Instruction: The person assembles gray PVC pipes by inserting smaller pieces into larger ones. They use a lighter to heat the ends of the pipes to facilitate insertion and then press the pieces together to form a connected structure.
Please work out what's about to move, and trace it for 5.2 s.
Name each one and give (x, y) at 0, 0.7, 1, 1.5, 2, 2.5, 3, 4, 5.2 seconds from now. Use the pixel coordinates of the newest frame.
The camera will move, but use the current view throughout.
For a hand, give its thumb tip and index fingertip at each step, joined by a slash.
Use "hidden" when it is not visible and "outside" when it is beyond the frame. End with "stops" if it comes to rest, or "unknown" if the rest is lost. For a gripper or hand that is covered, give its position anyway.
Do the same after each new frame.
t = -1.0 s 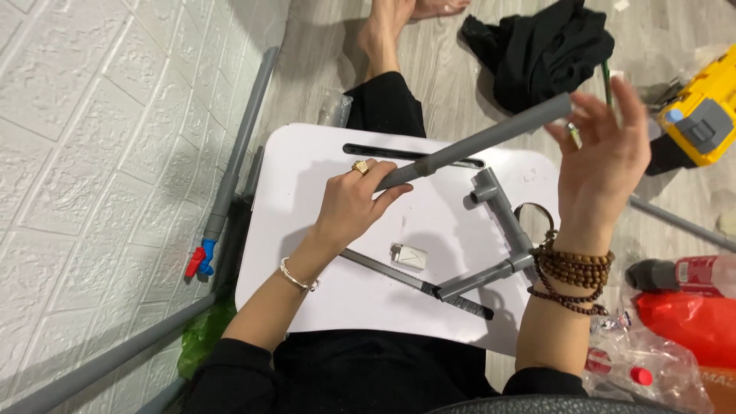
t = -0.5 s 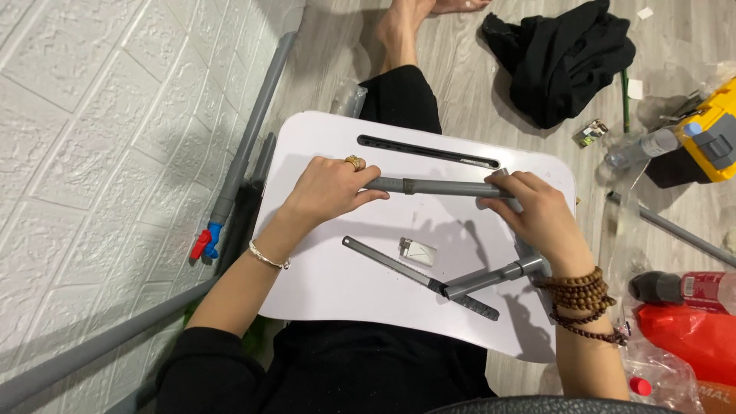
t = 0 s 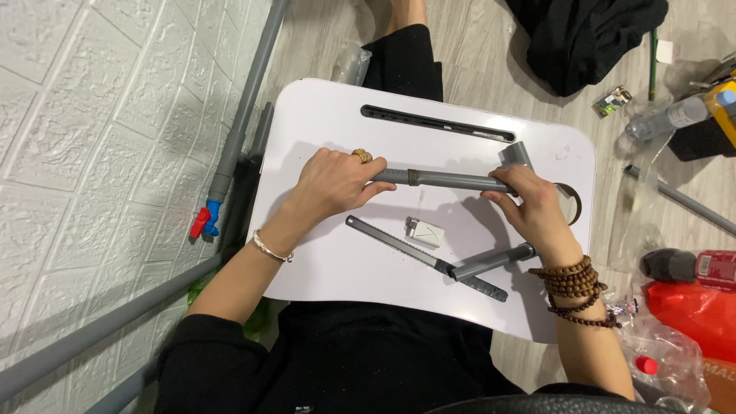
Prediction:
straight gray PVC pipe with a joint: (416, 177) (428, 201) (421, 205) (400, 93) (396, 52) (415, 28) (419, 36) (415, 83) (385, 116)
branched gray PVC pipe assembly with tee fittings: (528, 246) (528, 246) (528, 246) (557, 236) (681, 216) (632, 217) (645, 221) (641, 214) (586, 170)
left hand: (391, 186)/(369, 175) (397, 212)/(381, 204) (383, 211)/(379, 202) (388, 155)/(393, 127) (470, 98)/(460, 82) (492, 74)/(477, 56) (496, 94)/(465, 77) (494, 132)/(487, 111) (450, 129)/(453, 123)
right hand: (481, 192)/(488, 179) (499, 224)/(501, 196) (525, 237)/(526, 203) (531, 209)/(545, 182) (630, 178)/(668, 156) (553, 171)/(558, 174) (563, 192)/(567, 153) (571, 202)/(567, 170) (518, 157)/(521, 137)

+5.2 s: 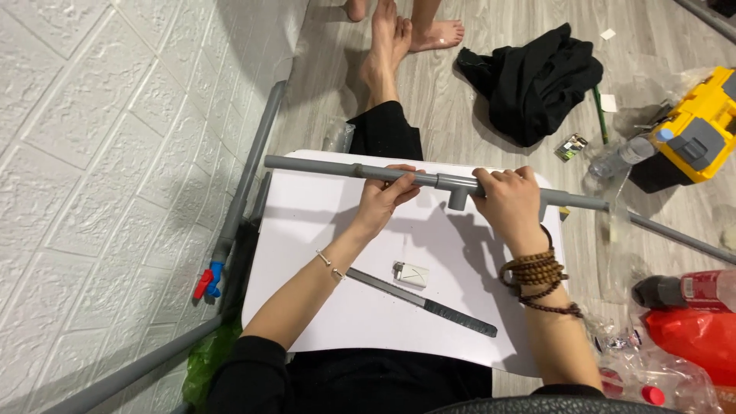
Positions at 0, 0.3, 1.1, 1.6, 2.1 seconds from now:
straight gray PVC pipe with a joint: (355, 170) (356, 171) (358, 171) (365, 191) (358, 191)
branched gray PVC pipe assembly with tee fittings: (523, 194) (523, 196) (530, 195) (539, 199) (528, 200)
left hand: (412, 175)/(415, 170) (413, 177)/(417, 172) (420, 175)/(427, 167) (424, 178)/(418, 204) (418, 185)/(409, 210)
right hand: (479, 193)/(477, 175) (479, 190)/(475, 177) (485, 188)/(483, 175) (495, 194)/(487, 177) (481, 184)/(482, 182)

